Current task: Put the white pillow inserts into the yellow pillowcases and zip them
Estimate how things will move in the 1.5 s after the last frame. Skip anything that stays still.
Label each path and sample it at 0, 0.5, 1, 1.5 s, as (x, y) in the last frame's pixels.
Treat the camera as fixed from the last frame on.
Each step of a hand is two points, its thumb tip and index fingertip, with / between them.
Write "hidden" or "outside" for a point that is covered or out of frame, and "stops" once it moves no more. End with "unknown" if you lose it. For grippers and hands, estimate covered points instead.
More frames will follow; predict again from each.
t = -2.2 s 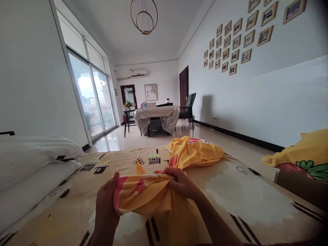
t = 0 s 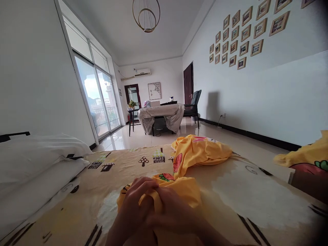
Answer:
yellow pillowcase with rabbit and carrot print: (164, 191) (160, 205) (162, 191) (155, 189)
left hand: (149, 195)/(158, 188) (143, 183)/(140, 197) (127, 180)/(130, 180) (107, 171)/(107, 181)
right hand: (146, 216)/(149, 203) (170, 183)/(165, 184) (195, 162)/(191, 159) (203, 159)/(198, 150)

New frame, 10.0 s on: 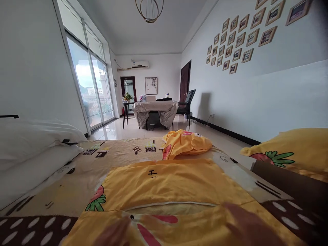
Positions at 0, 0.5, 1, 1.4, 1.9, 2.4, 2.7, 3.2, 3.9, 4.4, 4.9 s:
yellow pillowcase with rabbit and carrot print: (172, 204) (172, 209) (173, 214) (171, 223) (173, 220) (170, 215) (170, 216) (175, 219) (170, 217) (172, 207) (164, 200)

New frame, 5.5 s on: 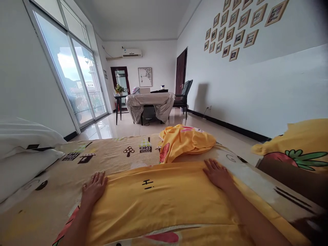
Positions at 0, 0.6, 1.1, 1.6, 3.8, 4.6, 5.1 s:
yellow pillowcase with rabbit and carrot print: (164, 212) (170, 207) (160, 203) (160, 204) (170, 218) (176, 226) (173, 228)
left hand: (104, 179)/(103, 172) (152, 180)/(155, 172) stops
right hand: (205, 169)/(206, 161) (157, 181)/(153, 173) (159, 170)/(160, 162) (162, 165)/(163, 160) (152, 187)/(150, 182) (211, 176)/(211, 167) (211, 176)/(211, 167)

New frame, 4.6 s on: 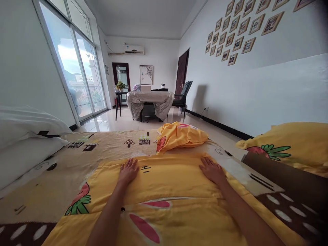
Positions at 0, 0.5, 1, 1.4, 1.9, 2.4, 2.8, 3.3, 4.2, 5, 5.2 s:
yellow pillowcase with rabbit and carrot print: (169, 203) (166, 204) (167, 204) (164, 199) (162, 200) (165, 200) (163, 203) (164, 203) (165, 207) (166, 212) (167, 213)
left hand: (137, 167)/(136, 161) (127, 168)/(125, 162) (131, 168)/(132, 162) (149, 167)/(148, 161) (103, 171)/(101, 166) (148, 171)/(149, 165) (105, 176)/(107, 168) (148, 171)/(150, 168) (111, 182)/(113, 174) (163, 203)/(165, 187) (162, 199)/(162, 181)
right hand: (201, 166)/(202, 159) (201, 165)/(202, 159) (171, 163)/(170, 159) (151, 167)/(150, 161) (198, 164)/(198, 158) (153, 170)/(151, 166) (198, 166)/(196, 162) (150, 177)/(150, 170) (197, 179)/(190, 174) (164, 222)/(165, 232) (166, 221)/(166, 229)

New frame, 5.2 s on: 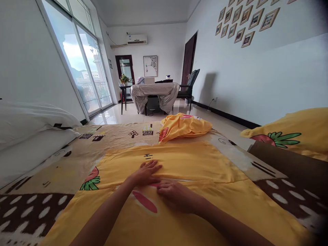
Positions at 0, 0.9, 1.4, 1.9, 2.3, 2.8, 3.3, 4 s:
yellow pillowcase with rabbit and carrot print: (165, 191) (169, 193) (169, 195) (170, 196) stops
left hand: (162, 180)/(163, 166) (158, 167)/(155, 155) (161, 173)/(161, 175) (158, 167)/(156, 168) (158, 166)/(156, 166) (158, 164)/(156, 163) stops
right hand: (163, 196)/(163, 203) (163, 206)/(157, 196) (164, 200)/(156, 190) (163, 202)/(158, 193) (161, 210)/(157, 203) (160, 230)/(162, 228) outside/(166, 237) (158, 244)/(165, 236)

